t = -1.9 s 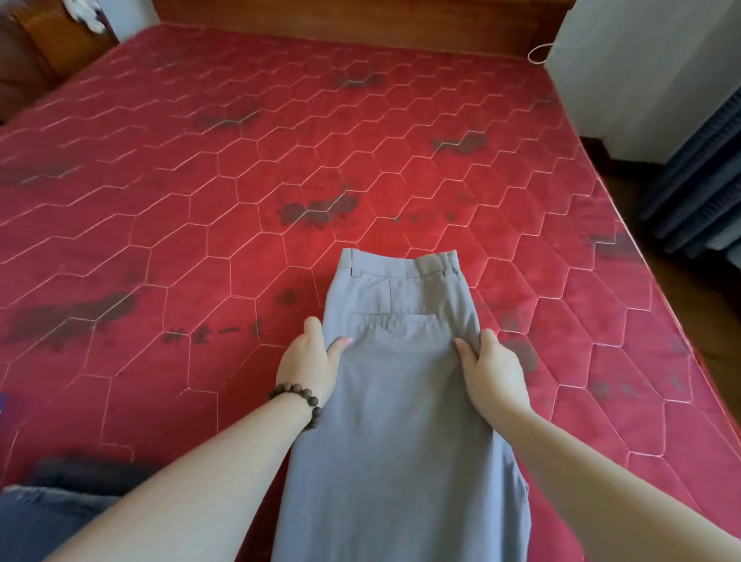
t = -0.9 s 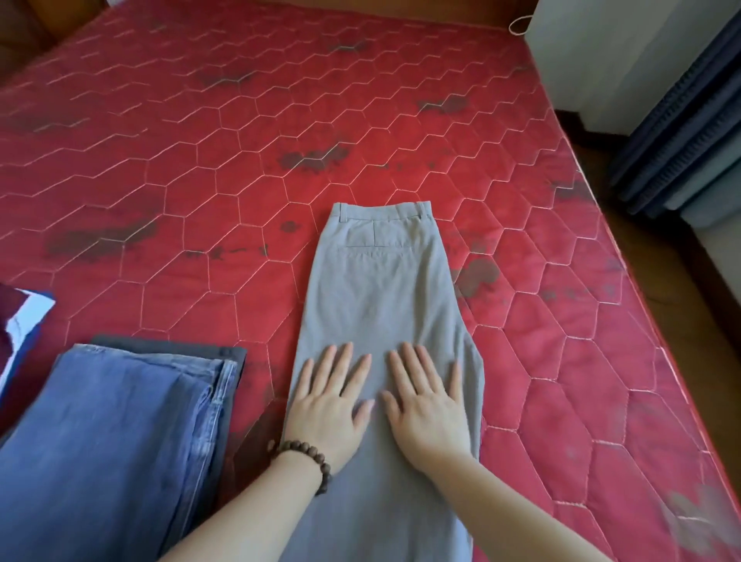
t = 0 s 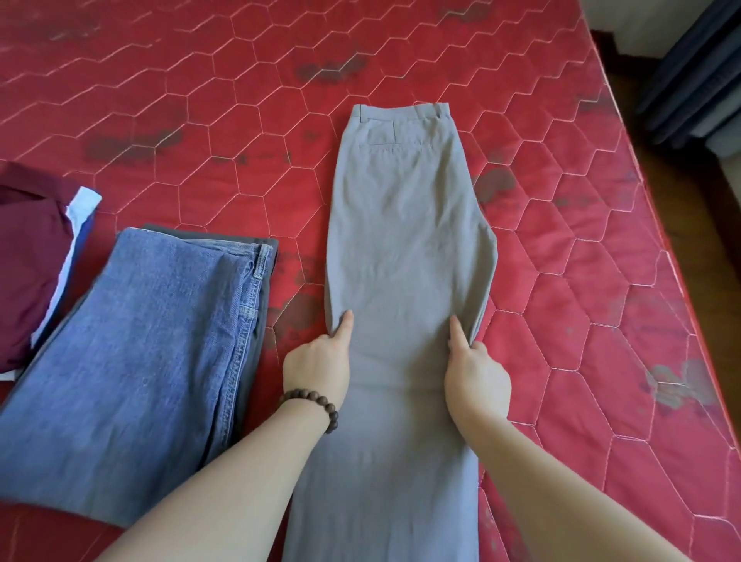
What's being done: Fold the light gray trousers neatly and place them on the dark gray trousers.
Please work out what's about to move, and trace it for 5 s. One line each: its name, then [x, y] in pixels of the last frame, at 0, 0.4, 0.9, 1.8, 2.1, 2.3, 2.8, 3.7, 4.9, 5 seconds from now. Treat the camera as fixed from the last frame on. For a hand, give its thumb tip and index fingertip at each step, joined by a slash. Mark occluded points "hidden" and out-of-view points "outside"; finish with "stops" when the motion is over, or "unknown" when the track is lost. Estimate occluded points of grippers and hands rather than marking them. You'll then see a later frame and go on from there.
light gray trousers: [397, 377] [399, 375] [402, 373] [398, 395] [402, 408] [399, 404] [402, 379] [404, 335] [400, 318] [402, 323]
left hand: [333, 339]/[348, 303] [353, 397]/[343, 357] [364, 548]/[341, 478] [380, 516]/[383, 456] outside outside [394, 482]/[403, 431] [393, 249]/[396, 216] [392, 188]/[386, 159] [394, 228]/[390, 200]
right hand: [466, 358]/[458, 311] [446, 406]/[461, 371] [438, 549]/[454, 493] [397, 501]/[406, 447] outside/[406, 556] outside [406, 472]/[414, 422] [399, 242]/[405, 215] [418, 187]/[423, 162] [407, 226]/[412, 200]

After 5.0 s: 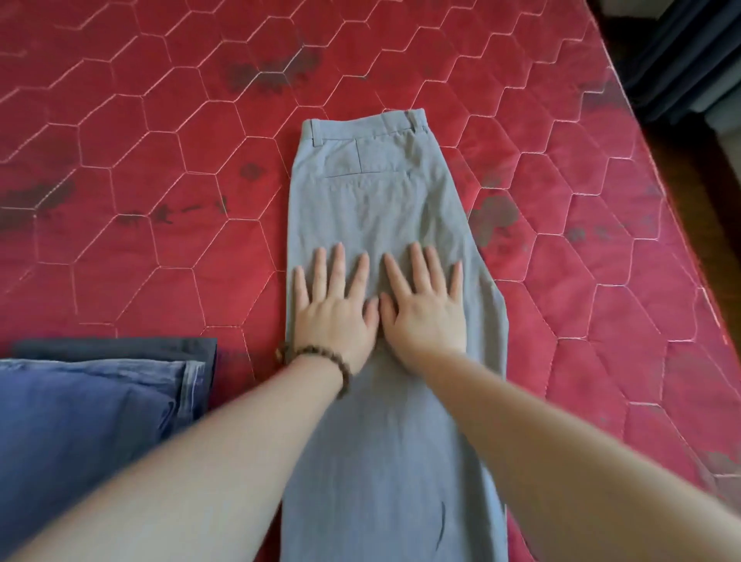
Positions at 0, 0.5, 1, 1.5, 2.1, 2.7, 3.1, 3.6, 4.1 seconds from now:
light gray trousers: [391, 429] [392, 459] outside outside outside outside [401, 547] [392, 435] [393, 445]
left hand: [370, 297]/[362, 256] [389, 543]/[376, 475] outside outside outside outside outside outside [316, 504]/[313, 517]
right hand: [386, 294]/[391, 254] [408, 531]/[409, 468] outside outside outside outside outside outside [470, 500]/[473, 487]

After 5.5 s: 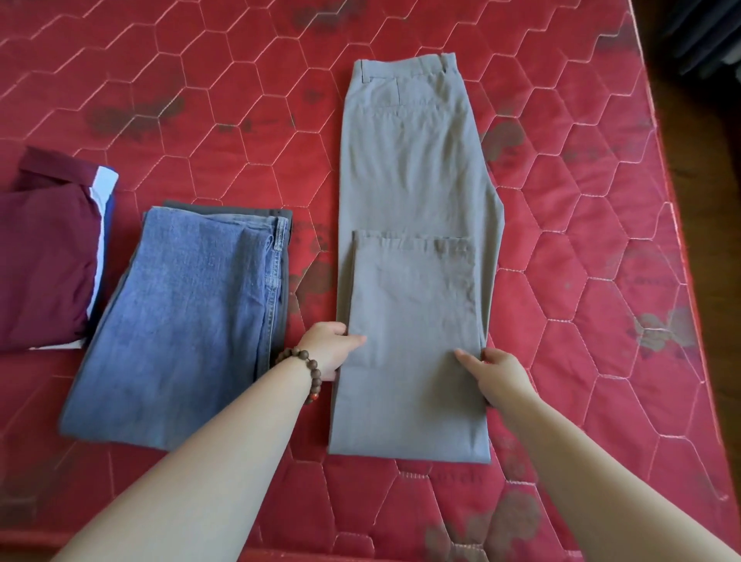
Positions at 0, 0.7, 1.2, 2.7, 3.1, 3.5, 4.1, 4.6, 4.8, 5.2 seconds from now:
light gray trousers: [415, 261] [413, 259] [415, 269] [415, 278] [423, 307] [444, 266] [416, 234] [410, 238] [412, 236] [413, 231]
left hand: [364, 339]/[355, 350] [354, 415]/[351, 391] [391, 407]/[371, 364] [322, 338]/[385, 319] [351, 387]/[390, 365] [376, 332]/[329, 356] [368, 234]/[356, 252] [359, 270]/[357, 274] [354, 259]/[349, 275] [353, 187]/[354, 190]
right hand: [455, 350]/[463, 366] [456, 418]/[468, 393] [436, 382]/[454, 347] [478, 356]/[434, 330] [486, 388]/[457, 372] [518, 338]/[552, 362] [459, 227]/[469, 234] [459, 239]/[475, 251] [466, 232]/[482, 242] [465, 180]/[474, 195]

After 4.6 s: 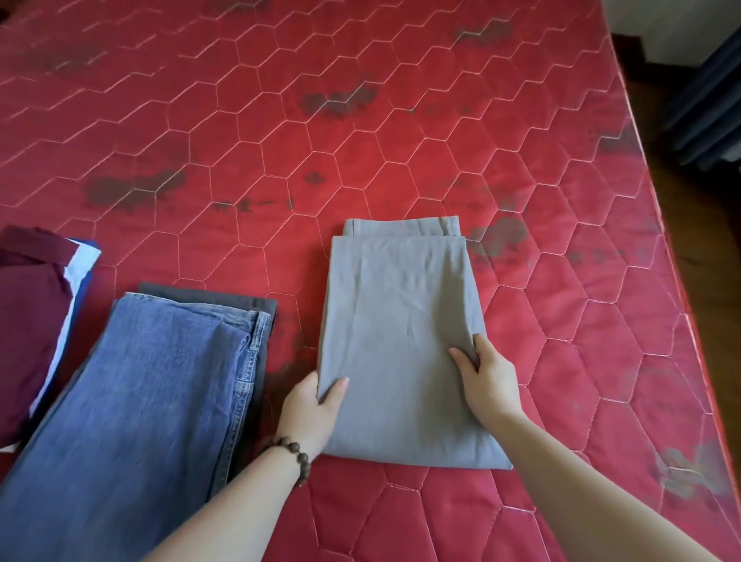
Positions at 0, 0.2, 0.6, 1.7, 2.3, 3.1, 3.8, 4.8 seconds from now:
light gray trousers: [401, 344] [402, 345] [406, 345] [404, 416] [264, 437] [254, 427] [262, 436] [251, 419]
folded blue jeans and dark gray trousers: [139, 423] [139, 423] [139, 423] [139, 423] [139, 423] [139, 423] [93, 457] [84, 399]
left hand: [341, 378]/[340, 380] [336, 367]/[331, 381] [342, 287]/[344, 289] [333, 417]/[308, 425] [23, 480]/[21, 463] [69, 479]/[57, 412] [156, 393]/[138, 337] [89, 496]/outside
right hand: [455, 349]/[473, 366] [463, 343]/[481, 361] [463, 288]/[472, 306] [447, 425]/[474, 434] [258, 496]/[271, 484] [187, 445]/[220, 405] [174, 340]/[180, 286] [223, 365]/[287, 346]

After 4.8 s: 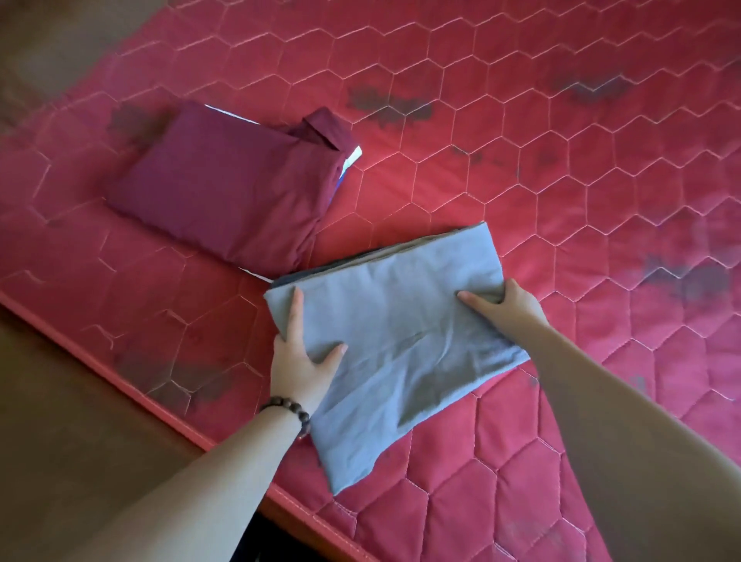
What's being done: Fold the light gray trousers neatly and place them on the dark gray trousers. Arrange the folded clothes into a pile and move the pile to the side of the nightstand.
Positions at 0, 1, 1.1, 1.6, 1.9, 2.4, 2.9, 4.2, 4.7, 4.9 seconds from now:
light gray trousers: [394, 336] [425, 321] [428, 322] [436, 333] [465, 343] stops
folded blue jeans and dark gray trousers: [318, 269] [401, 214] stops
stack of folded shirts, maroon on top: [232, 191] [232, 191] [232, 191] [232, 191] [232, 191] [248, 198] [248, 203] [440, 333] [435, 329] [431, 330]
left hand: [344, 344]/[296, 287] [388, 332]/[386, 277] [390, 315]/[381, 258] [380, 277]/[385, 234] [239, 189]/[243, 145] [210, 174]/[213, 135] [204, 174]/[215, 134] [392, 303]/[400, 248] [382, 298]/[386, 247] [373, 292]/[372, 233]
right hand: [456, 292]/[490, 296] [478, 338]/[498, 307] [490, 329]/[518, 302] [443, 310]/[488, 296] [299, 229]/[338, 196] [273, 203]/[306, 169] [279, 211]/[304, 170] [493, 358]/[534, 313] [499, 344]/[524, 305] [501, 343]/[531, 314]

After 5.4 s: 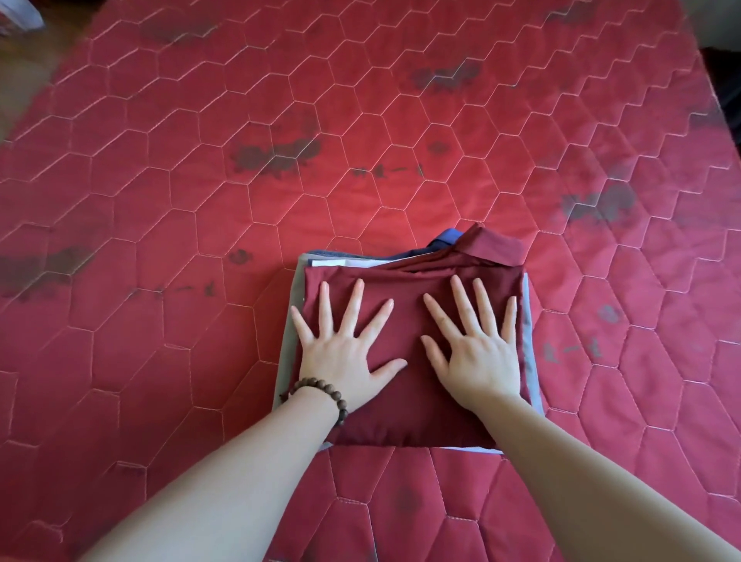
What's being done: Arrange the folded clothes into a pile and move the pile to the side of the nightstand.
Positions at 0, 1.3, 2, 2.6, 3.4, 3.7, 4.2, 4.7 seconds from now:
light gray trousers: [289, 336] [289, 336] [289, 336] [293, 504] [287, 532] outside outside hidden
folded blue jeans and dark gray trousers: [330, 253] [330, 253] [330, 253] [322, 289] [313, 304] [280, 303] hidden hidden
stack of folded shirts, maroon on top: [411, 351] [411, 352] [408, 395] [409, 394] [402, 408] [396, 419] outside hidden
left hand: [404, 354]/[386, 298] [356, 349]/[338, 290] [344, 393]/[322, 331] [338, 387]/[325, 328] [333, 412]/[316, 350] [316, 426]/[295, 353] unknown
right hand: [427, 336]/[431, 296] [470, 339]/[512, 296] [489, 398]/[522, 337] [484, 390]/[527, 321] [478, 394]/[513, 338] [485, 398]/[514, 333] [348, 393]/[406, 142] unknown

